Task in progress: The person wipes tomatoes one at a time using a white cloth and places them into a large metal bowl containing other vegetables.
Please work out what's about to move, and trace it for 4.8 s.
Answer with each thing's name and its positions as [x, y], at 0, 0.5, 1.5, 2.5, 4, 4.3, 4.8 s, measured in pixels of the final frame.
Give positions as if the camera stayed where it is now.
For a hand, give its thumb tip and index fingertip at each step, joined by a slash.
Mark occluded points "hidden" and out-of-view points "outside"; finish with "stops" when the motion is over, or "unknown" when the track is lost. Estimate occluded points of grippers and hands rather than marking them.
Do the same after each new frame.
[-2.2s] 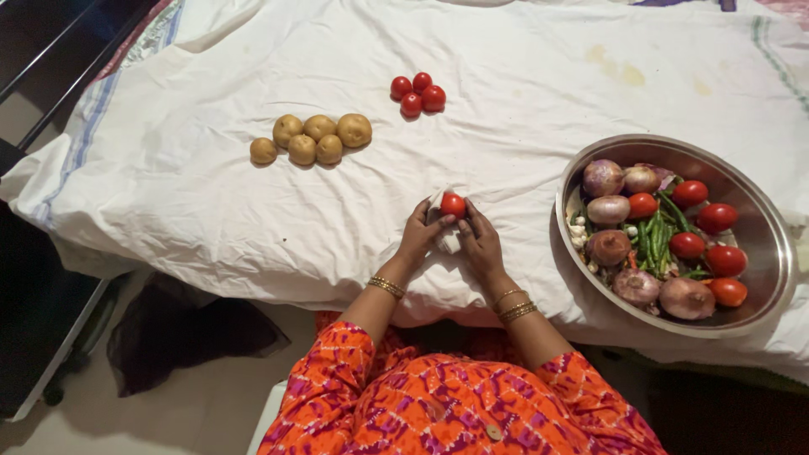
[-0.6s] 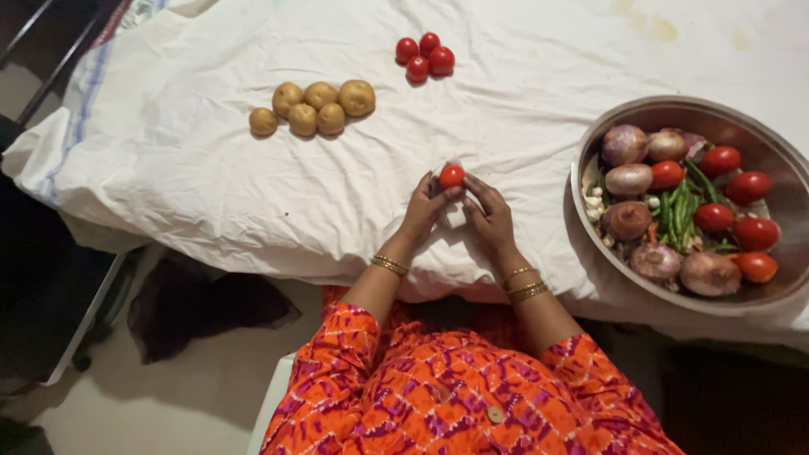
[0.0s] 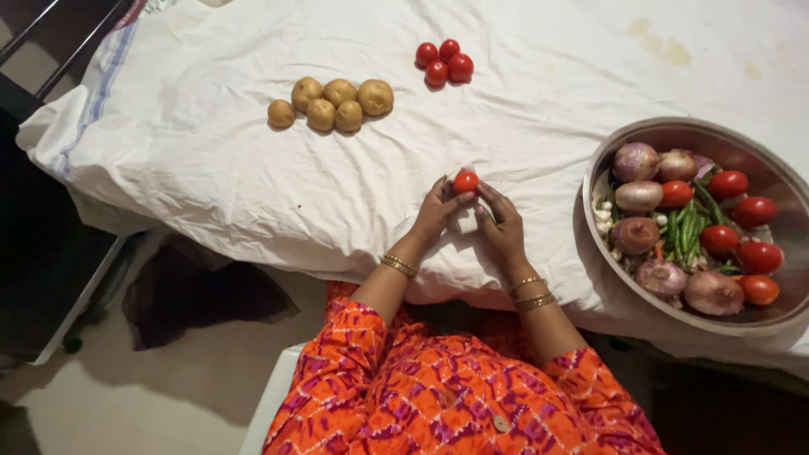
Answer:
red tomato: [465, 183] [468, 179] [465, 183] [480, 193] [490, 187] [491, 180] [479, 205]
small white cloth: [465, 215] [464, 211] [467, 215] [461, 218] [480, 181] stops
left hand: [470, 194]/[467, 178] [465, 187]/[467, 172] [467, 191]/[466, 176] [459, 197]/[465, 186] [480, 209]/[476, 169] [464, 203]/[476, 168] [487, 215]/[481, 167]
right hand: [478, 210]/[478, 187] [480, 211]/[478, 185] [480, 203]/[482, 182] [473, 210]/[489, 178] [482, 199]/[492, 178] [488, 194]/[494, 171] [490, 201]/[488, 187]

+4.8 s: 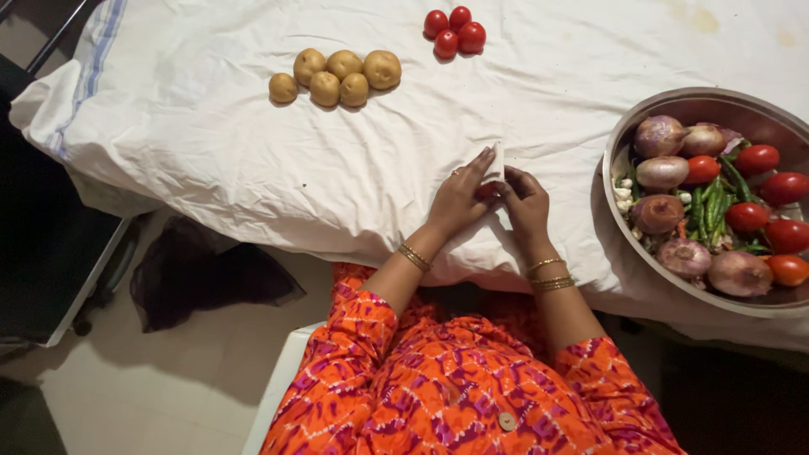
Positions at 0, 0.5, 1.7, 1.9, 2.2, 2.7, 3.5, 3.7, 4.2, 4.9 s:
red tomato: [488, 190] hidden [501, 174] [500, 168] [497, 171] [489, 177] [487, 177] [492, 176] [494, 168] [488, 179]
left hand: [496, 201]/[490, 150] [486, 198]/[492, 156] [478, 194]/[486, 154] [475, 190]/[485, 153] [474, 190]/[482, 155] [490, 186]/[481, 150] [491, 188]/[484, 150] [476, 181]/[485, 152] [474, 187]/[480, 150] [486, 196]/[482, 150]
right hand: [499, 186]/[497, 171] [499, 189]/[502, 163] [497, 184]/[502, 169] [498, 184]/[500, 167] [492, 193]/[502, 161] [484, 194]/[495, 170] [490, 192]/[500, 166] [495, 191]/[500, 167] stops

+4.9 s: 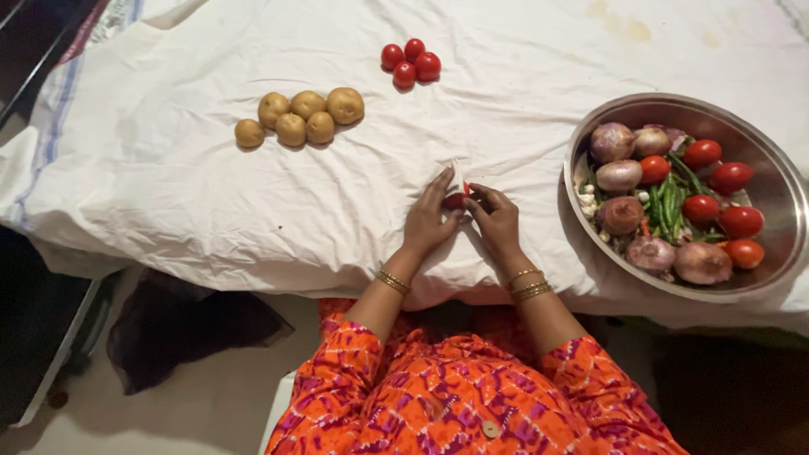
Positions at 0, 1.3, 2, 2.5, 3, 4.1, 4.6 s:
small white cloth: [455, 181] [451, 183] [447, 192] [443, 206] [466, 192] [444, 190] [452, 191]
left hand: [460, 212]/[450, 169] [451, 198]/[451, 173] [446, 194]/[449, 184] [437, 184]/[447, 183] [470, 219]/[460, 180] [440, 201]/[438, 171] [452, 203]/[445, 178]
right hand: [466, 202]/[469, 188] [463, 203]/[470, 176] [452, 218]/[466, 179] [460, 211]/[474, 185] [471, 200]/[472, 186] [470, 203]/[472, 194] [462, 219]/[466, 204]

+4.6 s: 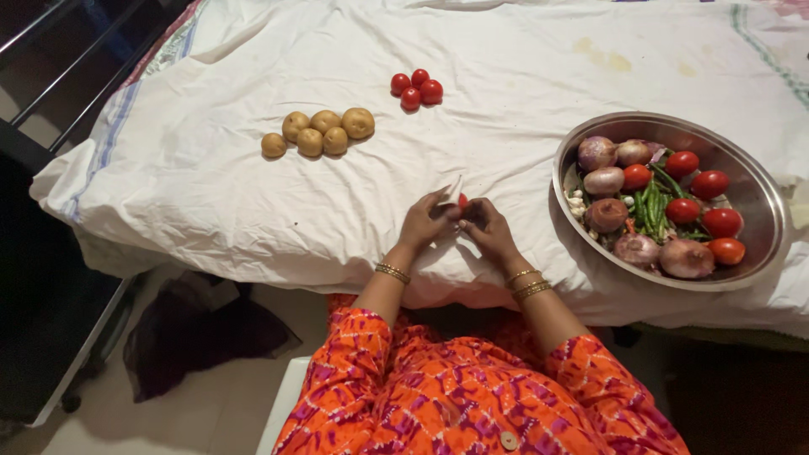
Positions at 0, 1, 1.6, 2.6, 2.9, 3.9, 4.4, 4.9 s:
red tomato: [460, 203] [455, 207] [444, 207] [452, 195] [475, 187] [463, 82] [440, 72] [450, 83]
small white cloth: [451, 197] [432, 202] [434, 201] [430, 234] [434, 208] [394, 119] [407, 107] [407, 111]
left hand: [451, 207]/[445, 186] [419, 188]/[431, 188] [431, 197]/[445, 196] [436, 199]/[448, 212] [425, 197]/[434, 210] [390, 112]/[393, 112] [401, 96]/[395, 99] [401, 99]/[397, 99]
right hand: [460, 223]/[464, 210] [453, 226]/[465, 199] [448, 214]/[448, 195] [443, 211]/[452, 180] [464, 193]/[470, 179] [455, 92]/[477, 68] [452, 81]/[452, 72] [461, 87]/[459, 80]

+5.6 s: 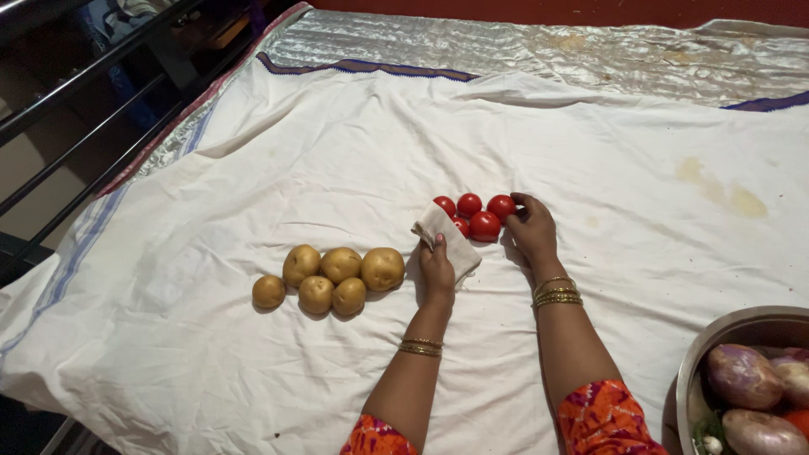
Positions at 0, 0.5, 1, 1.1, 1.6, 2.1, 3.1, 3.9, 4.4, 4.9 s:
small white cloth: [446, 241] [446, 242] [451, 232] [473, 249] [535, 413] [532, 404] [525, 391] stops
red tomato: [798, 423] [798, 423] [798, 423] [798, 423] [798, 423] [798, 423] outside outside outside outside
left hand: [438, 233]/[437, 226] [439, 237]/[435, 227] [453, 245]/[447, 228] [476, 265]/[464, 239] [536, 438]/[551, 402] [519, 422]/[523, 402] [516, 409]/[513, 382] stops
right hand: [511, 216]/[513, 195] [508, 208]/[505, 204] [512, 233]/[529, 215] [504, 254]/[524, 234] [510, 366]/[529, 320] outside/[596, 445] outside outside outside outside

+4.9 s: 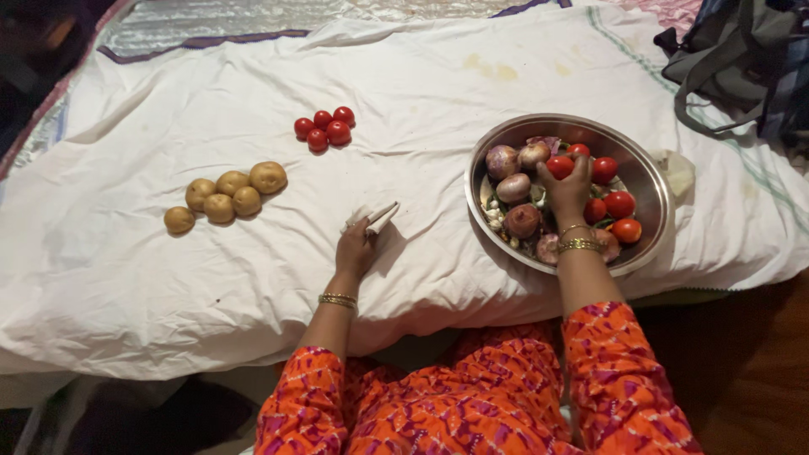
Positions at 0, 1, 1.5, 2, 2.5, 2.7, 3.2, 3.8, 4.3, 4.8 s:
small white cloth: [377, 217] [352, 212] [355, 217] [344, 211] [353, 219] [356, 215] [360, 212] [352, 208] [362, 205] [379, 221]
red tomato: [559, 167] [379, 210] [369, 214] [359, 218] [373, 211] [372, 218] [372, 210] [370, 216] [376, 207] hidden
left hand: [373, 230]/[369, 217] [364, 226]/[359, 205] [370, 223]/[351, 196] [358, 227]/[359, 224] [356, 227]/[359, 214] [374, 233]/[360, 217] [365, 229]/[360, 228] [382, 229]/[360, 217] [369, 227]/[369, 226] [371, 229]/[370, 200]
right hand: [537, 164]/[567, 156] [411, 191]/[373, 200] [389, 203]/[359, 208] [376, 214]/[362, 204] [379, 215]/[368, 197] [380, 227]/[369, 202] [383, 218]/[374, 200] [385, 216]/[376, 202] [391, 212]/[385, 201] [399, 213]/[399, 208]

